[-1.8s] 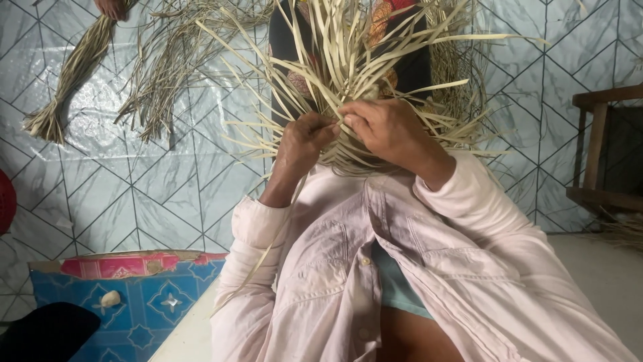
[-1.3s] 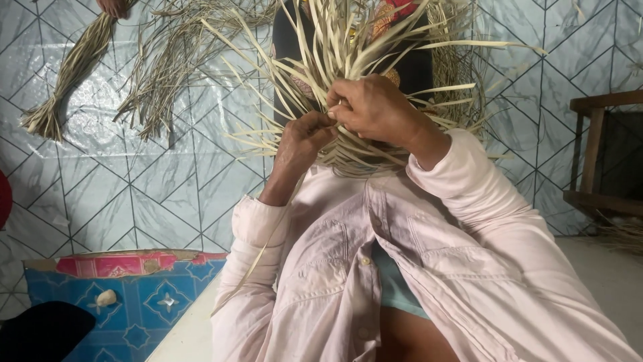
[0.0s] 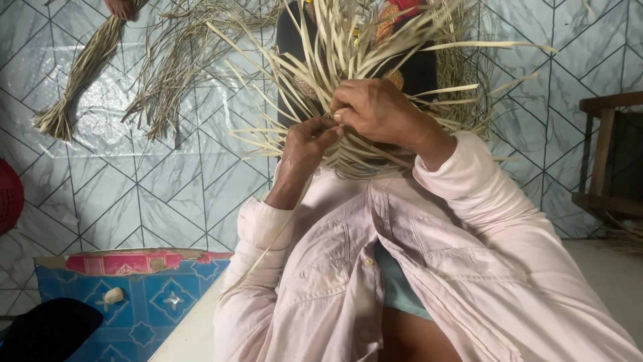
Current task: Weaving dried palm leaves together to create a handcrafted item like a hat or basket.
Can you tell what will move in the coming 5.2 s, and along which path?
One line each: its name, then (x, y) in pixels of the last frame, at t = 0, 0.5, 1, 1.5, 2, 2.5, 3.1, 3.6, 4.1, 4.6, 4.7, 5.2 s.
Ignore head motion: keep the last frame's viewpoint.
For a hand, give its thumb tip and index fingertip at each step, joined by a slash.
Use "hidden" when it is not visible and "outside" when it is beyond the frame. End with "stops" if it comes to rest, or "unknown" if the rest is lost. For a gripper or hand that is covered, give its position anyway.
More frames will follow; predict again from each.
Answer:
left hand: (345, 134)/(345, 129) (346, 139)/(344, 137) (346, 142)/(341, 143) (345, 135)/(342, 134) (333, 130)/(334, 124) (333, 130)/(333, 127) (356, 140)/(353, 137) (356, 139)/(352, 143) (352, 136)/(350, 134) (347, 134)/(344, 134) (346, 132)/(345, 129) (358, 132)/(354, 138)
right hand: (335, 112)/(345, 114) (325, 122)/(328, 117) (319, 119)/(308, 114) (313, 103)/(318, 106) (354, 154)/(357, 156) (371, 159)/(370, 161) (359, 142)/(367, 144) (346, 107)/(357, 132) (348, 111)/(366, 112) (342, 101)/(345, 106) (338, 108)/(347, 109) (366, 159)/(371, 158)

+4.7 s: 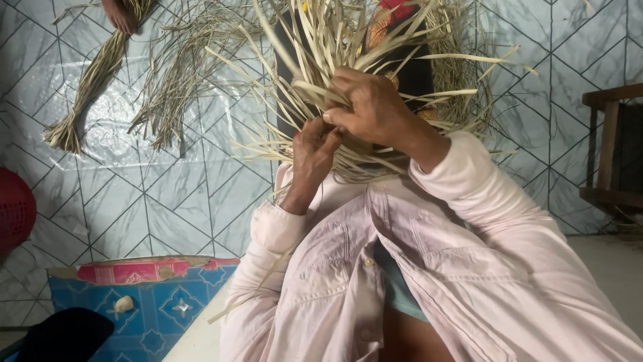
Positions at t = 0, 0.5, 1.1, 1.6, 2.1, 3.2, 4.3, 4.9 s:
left hand: (340, 131)/(339, 129) (352, 131)/(349, 137) (352, 128)/(351, 128) (349, 126)/(340, 131) (343, 119)/(340, 122) (352, 120)/(343, 125) (346, 138)/(339, 128) (349, 142)/(346, 134)
right hand: (330, 108)/(339, 109) (361, 157)/(365, 156) (358, 145)/(368, 147) (365, 124)/(366, 124) (345, 113)/(359, 113) (483, 155)/(484, 153) (367, 130)/(367, 145) (358, 135)/(366, 141)

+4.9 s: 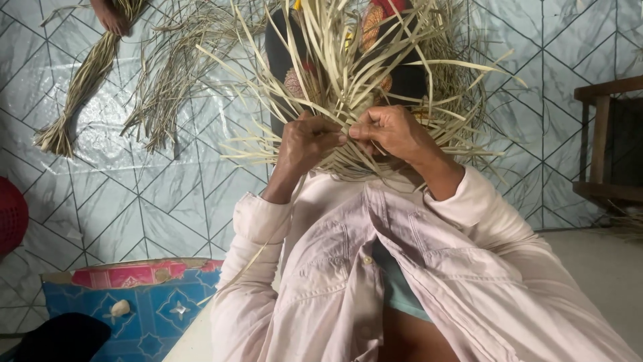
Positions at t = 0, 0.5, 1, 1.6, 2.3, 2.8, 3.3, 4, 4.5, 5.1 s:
left hand: (343, 139)/(340, 131) (326, 149)/(327, 136) (201, 152)/(198, 131) (335, 135)/(343, 133) (335, 145)/(336, 140) (333, 145)/(334, 140) (332, 150)/(330, 143) (337, 166)/(330, 151) (301, 170)/(297, 157) (293, 186)/(307, 194)
right hand: (352, 131)/(361, 137) (353, 134)/(361, 135) (358, 136)/(366, 138) (351, 142)/(363, 147) (343, 139)/(360, 147) (342, 143)/(366, 151) (341, 142)/(367, 150) (346, 152)/(378, 152) (368, 167)/(392, 163) (365, 170)/(377, 166)

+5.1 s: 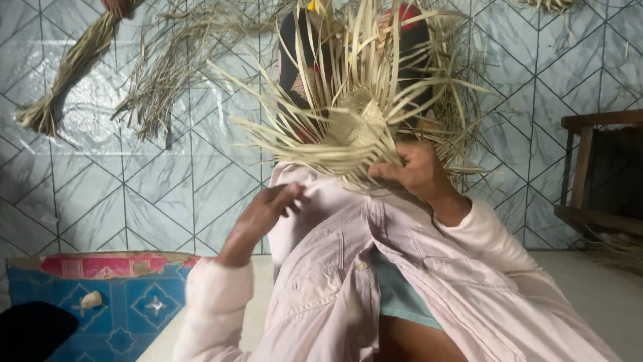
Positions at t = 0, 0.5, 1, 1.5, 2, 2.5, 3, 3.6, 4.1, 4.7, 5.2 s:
partly woven palm leaf basket: (358, 126) (379, 120) (376, 114) (344, 124) (349, 126) (336, 106) (346, 108) (345, 108) (349, 110) (358, 134) (359, 128)
left hand: (297, 184)/(308, 194) (329, 100)/(327, 92) (281, 100)/(277, 149) (300, 204)/(296, 188) (335, 138)/(330, 130) (309, 100)/(309, 105) (331, 88)/(327, 97) (336, 83)/(328, 107) (344, 92)/(338, 111) (347, 127)/(352, 134) (347, 134)/(350, 120)
right hand: (371, 174)/(382, 171) (382, 206)/(385, 201) (384, 183)/(385, 181) (348, 159)/(372, 155) (341, 142)/(352, 167) (375, 169)/(384, 174) (364, 179)/(373, 167) (335, 194)/(327, 159) (353, 184)/(350, 135) (432, 195)/(433, 135) (379, 170)/(374, 160)

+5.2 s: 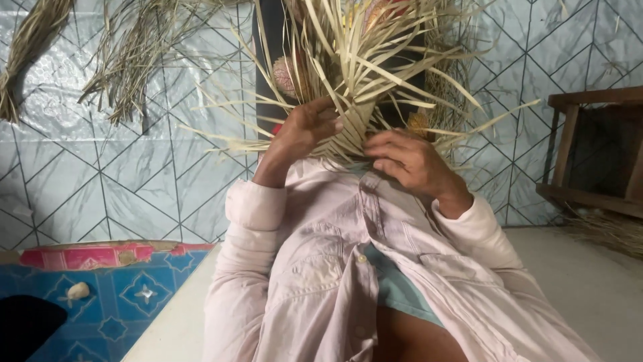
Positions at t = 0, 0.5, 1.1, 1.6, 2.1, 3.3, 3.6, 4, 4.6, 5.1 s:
partly woven palm leaf basket: (352, 121) (355, 122) (362, 123) (358, 123) (345, 125) (338, 124) stops
left hand: (339, 127)/(342, 112) (348, 139)/(345, 129) (366, 129)/(355, 131) (357, 117)/(354, 122) (344, 130)/(330, 125) (323, 128)/(324, 123) (325, 129)/(331, 125) (328, 131)/(328, 127) (331, 128)/(329, 128) (326, 130)/(323, 131)
right hand: (373, 165)/(368, 155) (361, 138)/(367, 127) (381, 107)/(382, 114) (316, 199)/(306, 197) (352, 130)/(350, 116) (325, 117)/(331, 116) (334, 119)/(344, 118) (323, 117)/(322, 107) (330, 104)/(338, 109) (316, 110)/(317, 108)

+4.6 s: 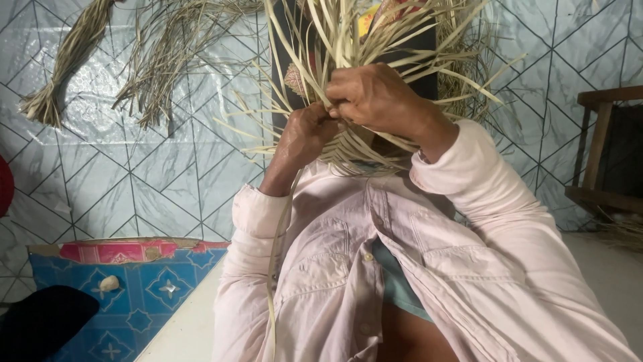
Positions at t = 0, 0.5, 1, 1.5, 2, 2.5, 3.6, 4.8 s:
left hand: (341, 127)/(339, 127) (336, 129)/(334, 130) (328, 125)/(334, 127) (329, 123)/(333, 119) (235, 159)/(232, 149) (329, 126)/(326, 112) (328, 120)/(332, 120) (346, 128)/(342, 126)
right hand: (340, 103)/(348, 108) (325, 109)/(326, 107) (327, 118)/(329, 116) (346, 144)/(351, 147) (345, 144)/(349, 144) (349, 144)/(349, 143) (346, 152)/(347, 152) (349, 117)/(359, 133)

